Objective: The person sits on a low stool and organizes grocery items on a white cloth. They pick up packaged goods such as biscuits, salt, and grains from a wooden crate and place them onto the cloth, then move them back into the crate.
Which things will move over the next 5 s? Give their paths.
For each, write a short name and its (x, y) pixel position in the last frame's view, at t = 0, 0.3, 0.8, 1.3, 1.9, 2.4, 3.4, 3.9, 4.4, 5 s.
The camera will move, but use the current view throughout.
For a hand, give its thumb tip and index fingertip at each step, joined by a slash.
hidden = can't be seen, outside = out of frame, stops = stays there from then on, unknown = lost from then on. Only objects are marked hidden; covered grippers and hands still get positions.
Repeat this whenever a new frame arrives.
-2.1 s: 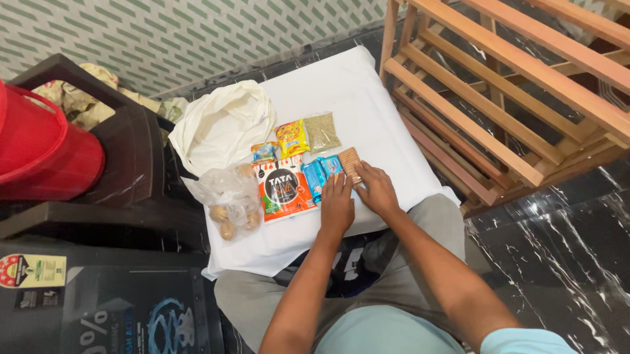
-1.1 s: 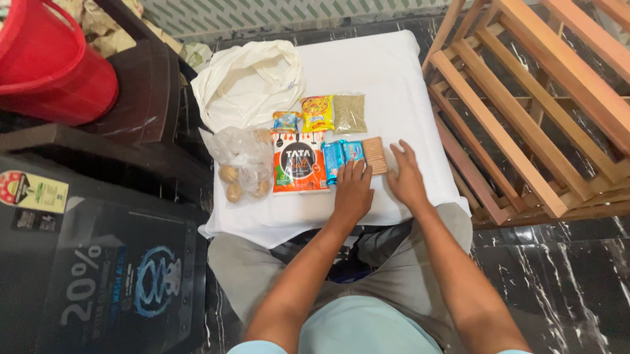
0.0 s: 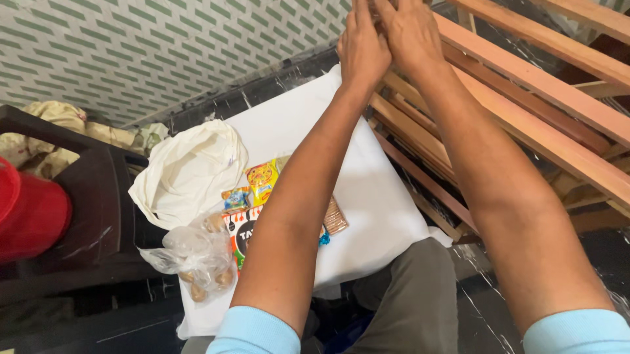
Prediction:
brown biscuit pack in clear wrap: (360, 81) (354, 114) (345, 162) (350, 205) (340, 203) (341, 209) stops
left hand: (381, 35)/outside (386, 41)/(372, 0) (341, 173)/(333, 164) (354, 225)/(348, 213) (329, 247)/(322, 235) (321, 261)/(302, 237) (296, 275)/(260, 257) (293, 275)/(255, 256) (289, 274)/(255, 255) (298, 271)/(267, 250)
right hand: (385, 25)/(377, 3) (393, 20)/(391, 13) (348, 195)/(343, 175) (353, 227)/(350, 210) (344, 230)/(342, 208) (336, 243)/(333, 215) (302, 273)/(295, 246) (303, 272)/(301, 243) (308, 267)/(306, 240) (315, 266)/(315, 240)

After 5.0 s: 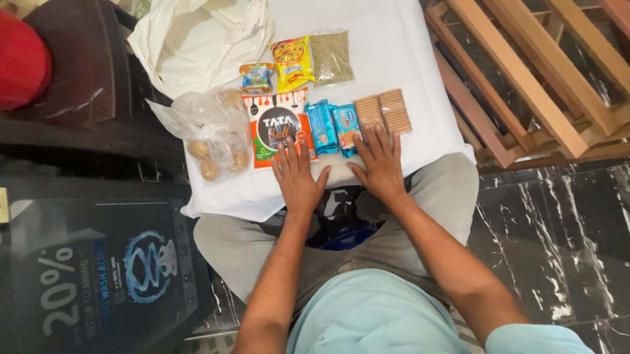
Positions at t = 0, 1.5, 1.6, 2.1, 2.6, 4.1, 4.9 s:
left hand: (329, 167)/(301, 139) (326, 165)/(294, 136) (311, 160)/(277, 137) (307, 164)/(269, 142) (335, 162)/(309, 132) (311, 100)/(287, 79) (282, 96)/(249, 79)
right hand: (350, 164)/(356, 136) (343, 169)/(343, 144) (341, 170)/(341, 145) (324, 172)/(322, 144) (359, 146)/(372, 116) (318, 88)/(314, 81) (296, 121)/(295, 95)

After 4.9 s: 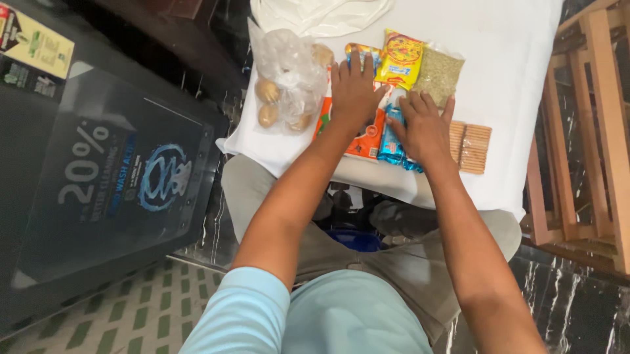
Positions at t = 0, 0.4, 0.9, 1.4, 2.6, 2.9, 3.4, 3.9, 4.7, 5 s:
clear packet of green grains: (439, 75) (439, 75) (439, 75) (439, 75) (439, 75) (439, 75) (439, 75) (439, 75) (461, 81) (463, 80)
clear plastic bag of potatoes: (288, 83) (288, 83) (288, 83) (290, 71) (291, 87) (295, 95) stops
left hand: (387, 88)/(366, 54) (363, 141)/(347, 102) (364, 148)/(348, 111) (321, 108)/(282, 70) (333, 117)/(294, 94) (426, 173)/(432, 138) (414, 170)/(423, 139) (405, 162)/(398, 122) (398, 155)/(386, 115) (398, 154)/(384, 115)
right hand: (390, 121)/(403, 95) (387, 160)/(405, 132) (391, 174)/(413, 143) (355, 178)/(366, 145) (407, 180)/(440, 152) (435, 179)/(475, 152) (439, 180)/(477, 155) (438, 177)/(474, 153) (437, 119)/(457, 109) (438, 115)/(455, 98)

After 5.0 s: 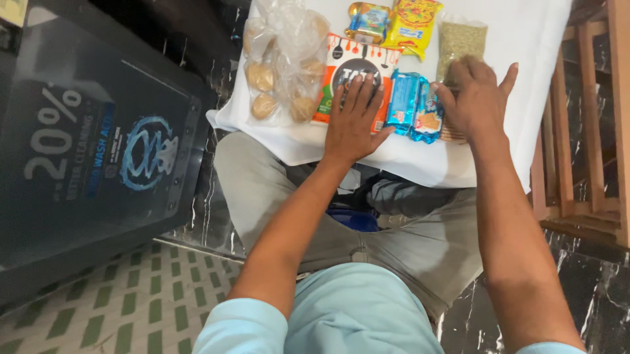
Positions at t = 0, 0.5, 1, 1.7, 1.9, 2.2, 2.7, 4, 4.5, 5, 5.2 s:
clear packet of green grains: (462, 50) (467, 51) (478, 63) stops
yellow noodle packet: (412, 25) (412, 25) (429, 18) (426, 38) (436, 48) stops
small blue and gold packet: (369, 22) (369, 22) (369, 22) (369, 22) (369, 22) (367, 13) (394, 34) stops
left hand: (394, 128)/(381, 85) (393, 128)/(379, 86) (392, 128)/(377, 86) (392, 127)/(377, 84) (393, 126)/(377, 85) (390, 125)/(374, 85) (390, 126)/(373, 83) (405, 135)/(396, 95) (412, 158)/(421, 119) (376, 149)/(374, 111) (352, 132)/(348, 101)
right hand: (436, 86)/(455, 68) (430, 80)/(448, 61) (427, 58)/(418, 39) (421, 75)/(415, 56) (392, 62)/(384, 34) (364, 45)/(362, 23) (413, 67)/(414, 36) (450, 168)/(487, 144) (430, 168)/(461, 139) (383, 157)/(391, 126) (371, 151)/(370, 117)

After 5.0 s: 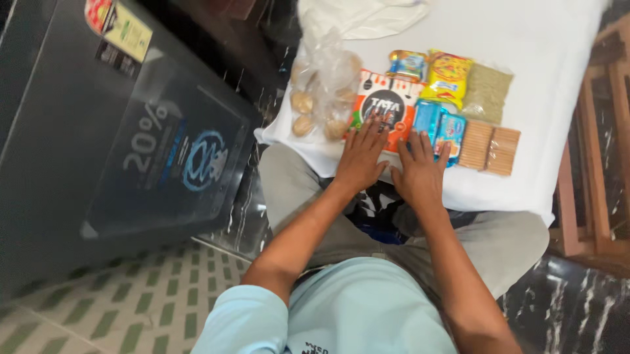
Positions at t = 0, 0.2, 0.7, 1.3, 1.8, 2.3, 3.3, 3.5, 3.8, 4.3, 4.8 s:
brown biscuit pack in clear wrap: (503, 151) (503, 151) (503, 151) (503, 151) (503, 151) (503, 151) (503, 151) (503, 151) (503, 151) (503, 151) (487, 170)
left hand: (385, 163)/(385, 128) (365, 145)/(363, 118) (347, 135)/(339, 106) (357, 126)/(351, 100) (396, 139)/(398, 111) (433, 173)/(445, 136) (438, 181)/(455, 146) (440, 179)/(454, 145) (434, 175)/(450, 143) (430, 177)/(448, 143) (442, 186)/(460, 158)
right hand: (391, 170)/(399, 142) (380, 163)/(381, 132) (358, 147)/(366, 110) (354, 151)/(368, 111) (405, 168)/(432, 134) (438, 179)/(475, 156) (453, 185)/(492, 166) (451, 186)/(490, 166) (436, 174)/(456, 153) (444, 174)/(463, 154) (466, 192)/(490, 178)

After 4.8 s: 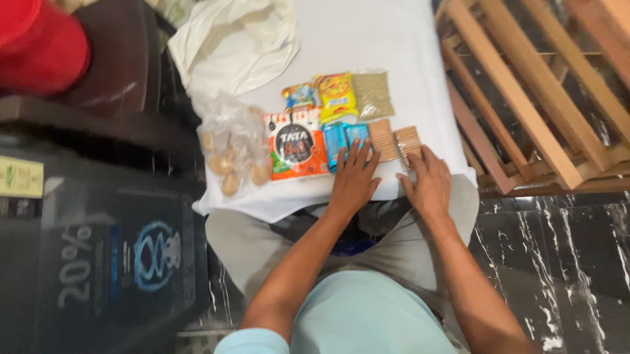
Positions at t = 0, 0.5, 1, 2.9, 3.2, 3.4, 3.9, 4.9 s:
brown biscuit pack in clear wrap: (408, 146) (417, 148) (396, 162) outside outside outside outside outside
left hand: (378, 180)/(377, 151) (386, 180)/(384, 148) (403, 171)/(395, 143) outside outside outside outside outside
right hand: (399, 175)/(411, 155) (418, 165)/(430, 153) (396, 193)/(411, 169) outside outside outside outside outside

